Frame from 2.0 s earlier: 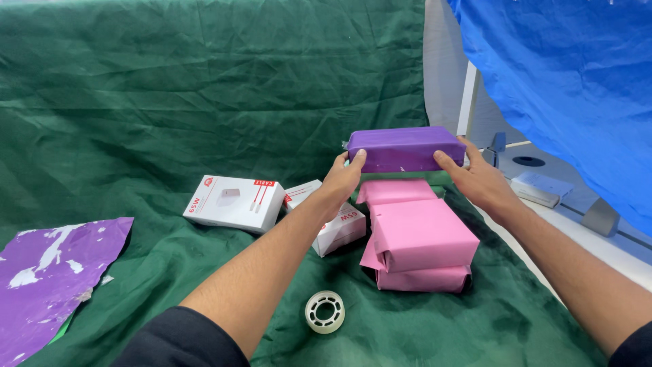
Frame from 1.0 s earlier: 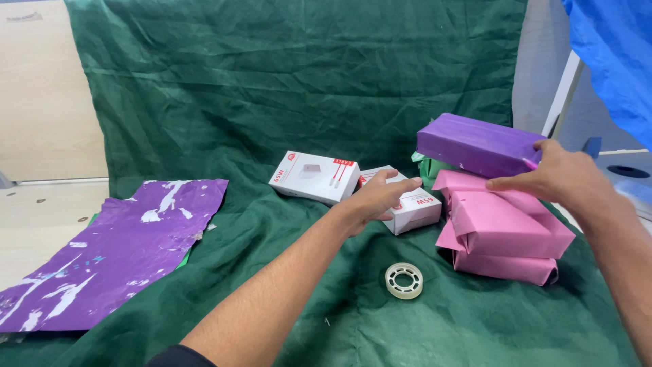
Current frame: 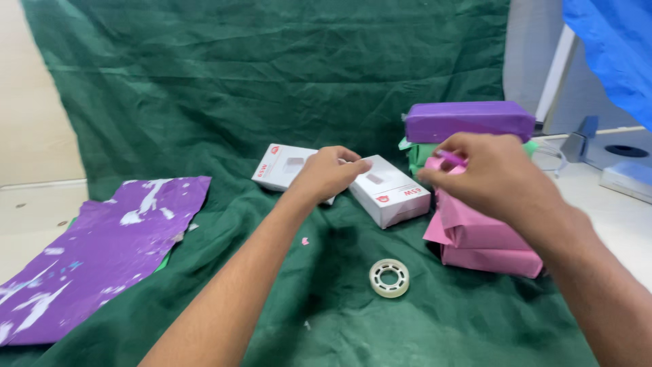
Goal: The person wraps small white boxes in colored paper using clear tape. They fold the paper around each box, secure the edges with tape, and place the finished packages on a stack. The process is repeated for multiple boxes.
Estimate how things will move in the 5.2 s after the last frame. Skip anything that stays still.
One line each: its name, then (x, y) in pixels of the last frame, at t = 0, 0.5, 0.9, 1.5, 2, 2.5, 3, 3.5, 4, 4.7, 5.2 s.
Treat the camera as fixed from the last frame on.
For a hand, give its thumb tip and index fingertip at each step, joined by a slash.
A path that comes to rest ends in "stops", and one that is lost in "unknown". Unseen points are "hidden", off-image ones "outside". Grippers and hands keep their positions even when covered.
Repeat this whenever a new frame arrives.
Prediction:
purple paper sheet with white patches: (110, 253) (125, 246) (92, 268) (80, 268) outside stops
green paper sheet: (163, 262) (163, 262) (163, 262) (159, 254) (232, 289) (227, 284) (237, 293) (244, 303) (245, 301) (238, 309) (239, 307)
white 65W charger box: (290, 169) (290, 169) (290, 169) (290, 169) (290, 169) (229, 196) (222, 155) (189, 316) (212, 293) (222, 284) (230, 278)
pink pen: (452, 158) (306, 230) (255, 232) (302, 240) (354, 206) (310, 179) (346, 133) (330, 228) (334, 223) (333, 230) (333, 231)
left hand: (371, 165)/(357, 160) (231, 246)/(208, 230) (191, 235)/(188, 238) (164, 234)/(163, 232) (245, 274)/(215, 245) (238, 297)/(221, 248) (236, 298)/(211, 248) (196, 278)/(193, 245) (199, 261)/(192, 256) (201, 248)/(191, 261) (201, 248)/(190, 262)
right hand: (425, 175)/(443, 161) (280, 253)/(297, 244) (238, 246)/(259, 251) (259, 222)/(272, 227) (335, 235)/(362, 220) (307, 215)/(305, 169) (302, 170)/(337, 134) (326, 287)/(306, 230) (317, 275)/(307, 230) (313, 276)/(306, 231) (313, 272)/(307, 232)

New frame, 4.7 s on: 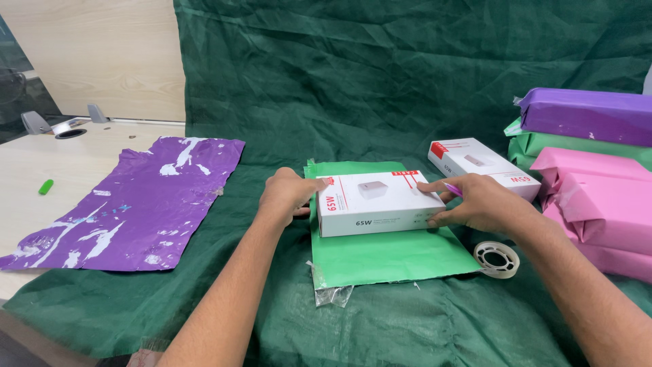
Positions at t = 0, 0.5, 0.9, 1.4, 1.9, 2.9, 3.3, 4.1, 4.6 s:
pink pen: (453, 190) (452, 191) (451, 189) (430, 189) (423, 213) (455, 199) (430, 192) (453, 184) (413, 208)
left hand: (327, 183)/(312, 194) (327, 183)/(312, 195) (323, 179)/(309, 194) (307, 160)/(301, 181) (327, 216)/(313, 205) (362, 198)/(344, 189) (363, 198)/(346, 190) (336, 189)/(318, 188) (329, 203)/(314, 198)
right hand: (427, 228)/(420, 188) (426, 225)/(420, 189) (425, 225)/(422, 190) (391, 216)/(424, 180) (399, 257)/(408, 202) (430, 209)/(468, 210) (400, 211)/(413, 207) (420, 202)/(454, 193) (369, 231)/(414, 187)

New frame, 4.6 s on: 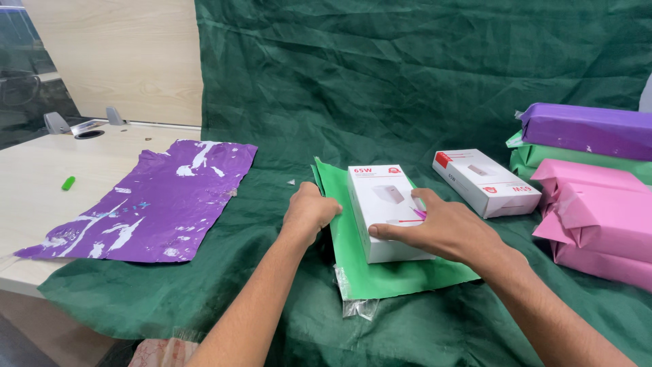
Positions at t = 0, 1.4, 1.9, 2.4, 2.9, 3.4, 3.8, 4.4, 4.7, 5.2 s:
purple paper sheet with white patches: (158, 203) (158, 203) (158, 203) (144, 198) (138, 198) outside (243, 152) (386, 225) (398, 229) (397, 214)
green paper sheet: (392, 234) (193, 188) (243, 181) stops
white 65W charger box: (389, 211) (300, 187) (291, 191) (292, 201) (294, 202) (301, 199) (422, 139) (413, 178) (388, 214) (402, 211)
pink pen: (420, 213) (336, 195) (328, 193) (324, 200) (360, 210) (331, 200) (460, 162) (479, 185) (445, 204) (450, 205)
left hand: (337, 207)/(322, 202) (205, 212)/(203, 207) (173, 234)/(108, 221) (186, 251)/(170, 218) (157, 231)/(161, 214) outside (284, 140)/(289, 127) (437, 286)/(436, 274) (406, 291)/(413, 276) (377, 232)/(371, 224)
right hand: (377, 234)/(420, 193) (302, 234)/(329, 179) (302, 239)/(314, 181) (301, 240)/(313, 189) (304, 236)/(313, 190) (305, 232)/(321, 188) (412, 170)/(449, 144) (454, 234)/(441, 167) (435, 249)/(405, 198) (440, 240)/(409, 201)

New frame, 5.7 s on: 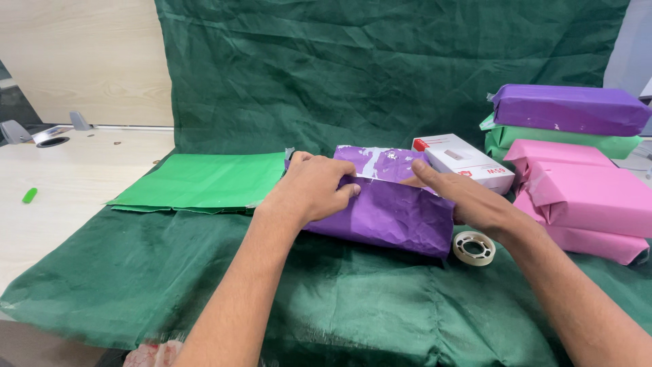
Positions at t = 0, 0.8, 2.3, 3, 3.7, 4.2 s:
purple paper sheet with white patches: (379, 204) (388, 219) (383, 214) (372, 218) (358, 215) (365, 216)
white 65W charger box: (379, 196) (393, 204) (381, 201) (374, 212) (367, 208) (361, 204)
pink pen: (426, 192) (426, 188) (416, 183) (416, 178) (392, 212) (424, 210)
left hand: (356, 191)/(351, 182) (332, 178)/(320, 183) (358, 199)/(293, 185) (361, 196)/(312, 166) (354, 184)/(321, 171) (411, 225)/(340, 186)
right hand: (417, 178)/(408, 190) (389, 215)/(404, 203) (394, 194)/(405, 190) (382, 195)/(396, 201) (366, 229)/(371, 213) (401, 208)/(391, 194)

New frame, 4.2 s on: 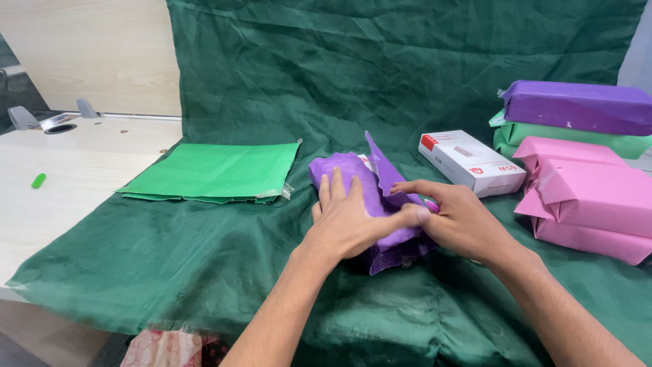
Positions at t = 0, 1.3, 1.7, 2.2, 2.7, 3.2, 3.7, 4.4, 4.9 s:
purple paper sheet with white patches: (372, 209) (367, 204) (357, 219) stops
clear tape roll: (484, 249) (484, 249) (484, 249) (495, 246) (499, 251) (490, 256) (494, 253) (488, 264) (476, 258)
pink pen: (430, 206) (440, 215) (519, 222) (528, 266) (542, 280) (525, 290) (536, 290) (526, 283) (543, 271)
left hand: (416, 221)/(346, 180) (380, 208)/(362, 180) (409, 203)/(427, 184) (478, 259)/(460, 247) (480, 244)/(473, 227) (468, 246)/(454, 242) (487, 250)/(478, 229) (467, 237)/(464, 243) (484, 254)/(452, 238)
right hand: (407, 204)/(397, 189) (404, 222)/(401, 206) (491, 230)/(474, 215) (492, 261)/(490, 239) (495, 263)/(499, 244) (487, 276)/(480, 245) (494, 272)/(487, 247) (485, 271)/(482, 249) (510, 261)/(490, 238)

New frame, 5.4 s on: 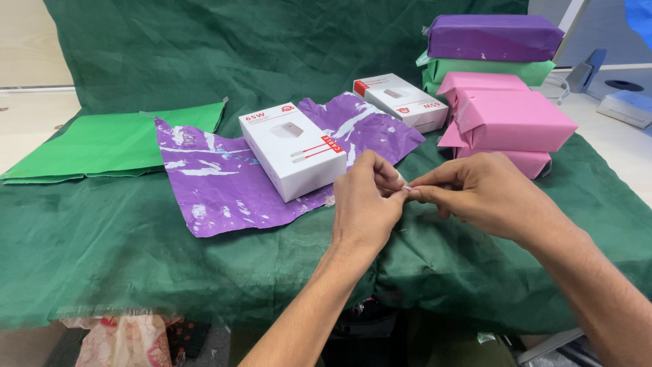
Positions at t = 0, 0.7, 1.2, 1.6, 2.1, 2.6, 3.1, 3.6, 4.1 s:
purple paper sheet with white patches: (280, 165) (280, 165) (280, 165) (280, 165) (280, 165) (280, 165) (280, 165) (291, 160) (294, 141)
clear tape roll: (399, 185) (406, 181) (416, 183) (432, 178) (443, 182) stops
pink pen: (456, 194) (454, 202) (448, 184) (449, 186) (496, 207) (451, 195) (419, 133) (412, 104) (406, 75)
strip of clear tape: hidden hidden hidden hidden hidden (385, 157) (395, 130) (400, 100) (374, 52)
left hand: (408, 185)/(392, 177) (417, 181)/(396, 171) (410, 163)/(396, 162) (407, 168)/(393, 171) (392, 152)/(383, 160) (371, 138)/(380, 156) (295, 126)/(283, 128) (186, 163)/(182, 158) (202, 153)/(217, 127)
right hand: (410, 190)/(412, 189) (411, 195)/(410, 181) (420, 196)/(419, 169) (424, 196)/(434, 170) (438, 202)/(442, 184) (396, 158)/(391, 164) (395, 137)/(404, 141) (387, 129)/(418, 101) (372, 96)/(388, 55)

